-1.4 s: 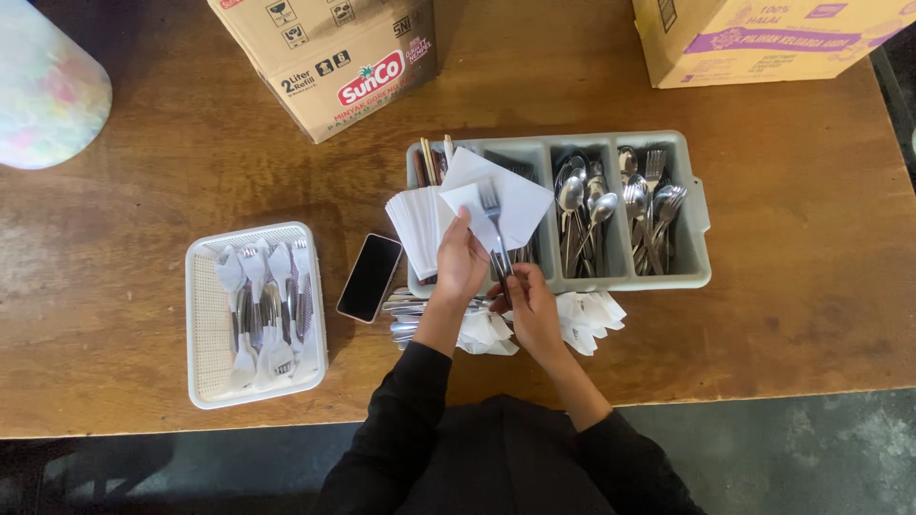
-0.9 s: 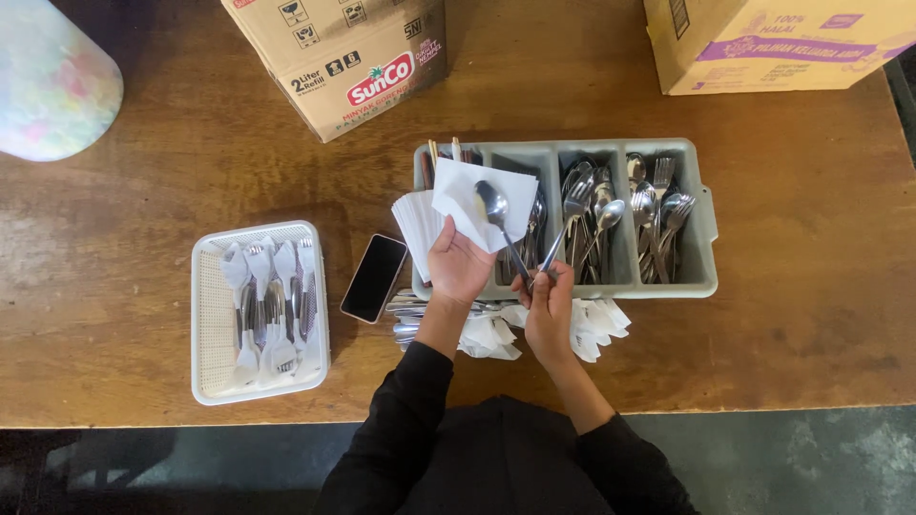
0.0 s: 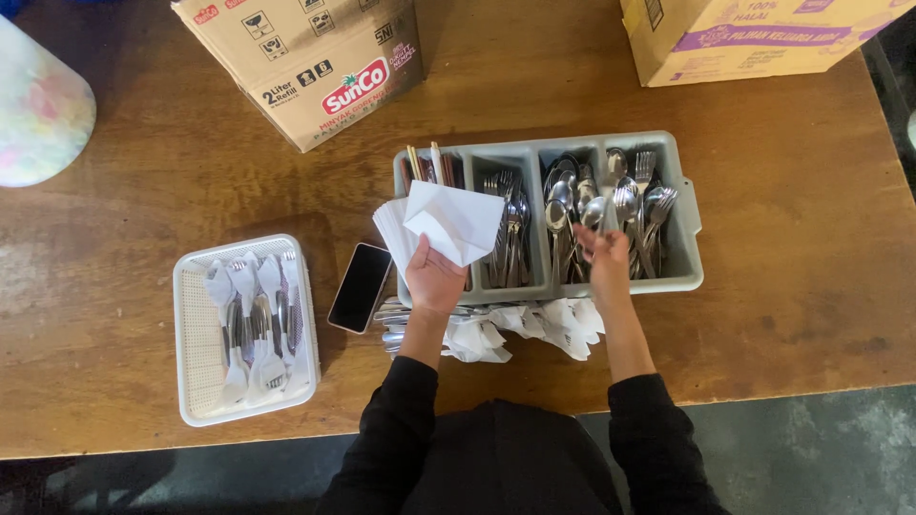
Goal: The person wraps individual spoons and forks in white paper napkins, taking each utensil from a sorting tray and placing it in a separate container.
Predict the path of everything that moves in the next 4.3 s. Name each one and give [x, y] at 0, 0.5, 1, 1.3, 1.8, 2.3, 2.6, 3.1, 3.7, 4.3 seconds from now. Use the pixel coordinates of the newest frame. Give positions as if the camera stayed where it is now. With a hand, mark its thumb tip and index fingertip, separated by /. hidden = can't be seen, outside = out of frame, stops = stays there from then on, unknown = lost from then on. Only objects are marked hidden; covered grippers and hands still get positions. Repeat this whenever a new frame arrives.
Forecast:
white paper napkin: [455, 222] [453, 222] [458, 221] [482, 219] [480, 223] [477, 218] [474, 215] [463, 219] [465, 228] [478, 233]
metal fork: [603, 222] [603, 218] [604, 214] [561, 228] [477, 256] [469, 251] [468, 250] [528, 249] [592, 205] [555, 100]
metal spoon: hidden hidden [581, 202] [494, 246] [483, 264] [475, 260] [474, 259] [516, 240] [573, 249] [573, 249]
left hand: [422, 234]/[436, 212] [420, 237]/[436, 216] [423, 237]/[438, 216] [449, 240]/[461, 215] [463, 244]/[465, 232] [465, 233]/[471, 220] [464, 231]/[470, 217] [445, 233]/[455, 217] [446, 238]/[452, 224] [459, 241]/[465, 232]
right hand: [599, 240]/[601, 234] [564, 250]/[568, 246] [584, 232]/[581, 238] [512, 277]/[512, 278] [506, 281]/[504, 271] [494, 283]/[490, 295] [495, 285]/[490, 283] [534, 275]/[536, 272] [597, 207]/[602, 201] [568, 128]/[568, 131]

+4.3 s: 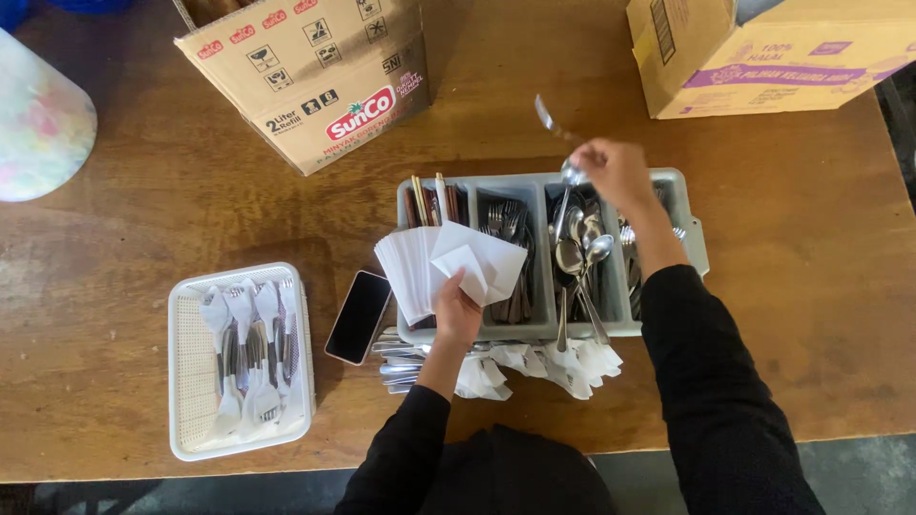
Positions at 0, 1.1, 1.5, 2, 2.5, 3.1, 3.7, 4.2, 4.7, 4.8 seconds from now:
white paper napkin: [478, 262] [487, 256] [484, 253] [479, 257] [456, 259] [475, 256] [477, 242] [476, 237] [500, 229] [496, 231]
metal fork: [563, 133] [490, 293] [479, 280] [486, 303] [483, 298] [495, 294] [484, 300] [493, 287] [507, 283] [504, 283]
metal spoon: [565, 197] [494, 301] [485, 292] [487, 307] [486, 303] [498, 298] [485, 305] [495, 291] [508, 287] [506, 287]
left hand: [458, 270]/[465, 259] [472, 280]/[477, 256] [476, 268]/[483, 256] [455, 272]/[488, 278] [465, 255]/[480, 255] [433, 250]/[409, 227] [488, 279]/[494, 296] [494, 278]/[501, 293] [507, 289]/[522, 292] [505, 287]/[519, 292]
right hand: [575, 162]/[574, 164] [509, 335]/[502, 301] [503, 322]/[501, 320] [503, 329]/[500, 351] [491, 327]/[496, 315] [510, 317]/[503, 304] [498, 316]/[488, 334] [498, 319]/[498, 340] [524, 300]/[518, 325] [520, 300]/[512, 324]

